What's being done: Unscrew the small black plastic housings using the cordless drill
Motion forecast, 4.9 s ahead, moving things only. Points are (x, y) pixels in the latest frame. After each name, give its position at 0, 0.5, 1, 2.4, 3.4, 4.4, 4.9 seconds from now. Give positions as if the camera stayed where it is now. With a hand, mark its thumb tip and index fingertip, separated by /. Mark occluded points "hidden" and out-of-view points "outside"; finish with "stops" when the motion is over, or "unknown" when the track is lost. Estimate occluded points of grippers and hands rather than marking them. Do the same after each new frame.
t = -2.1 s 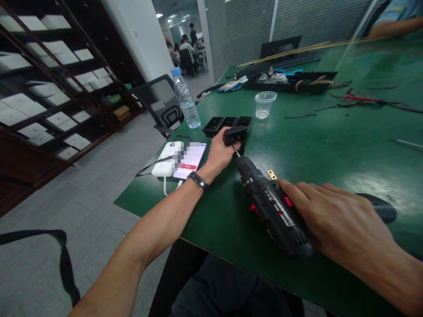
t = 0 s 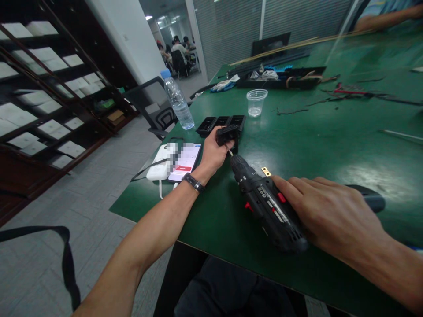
right hand: (297, 204)/(273, 187) (297, 204)/(274, 184) (297, 203)/(274, 186) (298, 202)/(274, 184) (297, 202)/(274, 187) (298, 203)/(281, 197) (298, 203)/(279, 196)

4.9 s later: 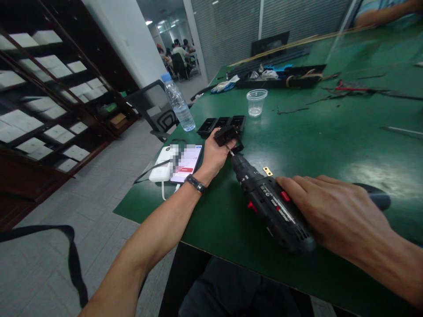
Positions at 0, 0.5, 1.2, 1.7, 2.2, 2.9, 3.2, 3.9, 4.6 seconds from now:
black cordless drill: (276, 208) (276, 207) (275, 207) (274, 206) (272, 208) (275, 207) (275, 207) (272, 206) (265, 202)
right hand: (301, 202)/(282, 195) (302, 203)/(283, 197) (303, 202)/(284, 196) (300, 203)/(284, 196) (299, 206)/(283, 197) (301, 201)/(279, 189) (299, 202)/(277, 188) (295, 201)/(277, 186) (292, 203)/(277, 185)

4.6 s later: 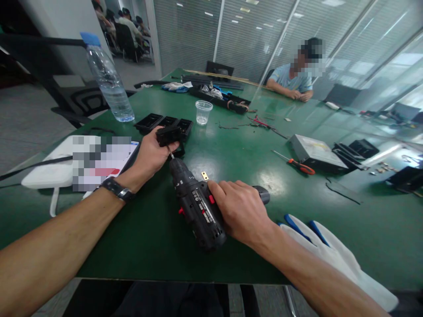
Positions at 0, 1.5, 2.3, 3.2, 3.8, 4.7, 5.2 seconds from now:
black cordless drill: (199, 206) (207, 207) (205, 208) (212, 201) (209, 205) stops
right hand: (220, 205)/(211, 190) (224, 203)/(211, 190) (224, 204)/(210, 188) (228, 197)/(214, 183) (226, 201)/(211, 184) stops

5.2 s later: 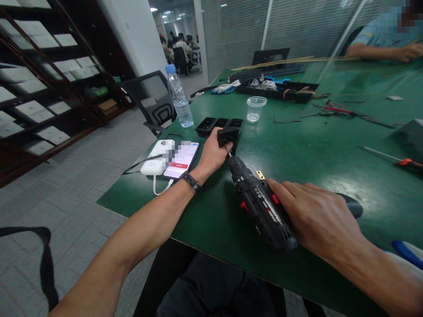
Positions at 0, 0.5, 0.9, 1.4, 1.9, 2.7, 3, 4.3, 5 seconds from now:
black cordless drill: (265, 207) (265, 206) (265, 206) (265, 206) (257, 204) (257, 203) (256, 203) (249, 200) (263, 207)
right hand: (287, 206)/(267, 186) (287, 207)/(267, 186) (287, 207)/(267, 185) (287, 208)/(267, 185) (280, 207)/(266, 186) (278, 206)/(265, 184) (277, 207)/(265, 184) (272, 200)/(267, 187) (287, 207)/(266, 184)

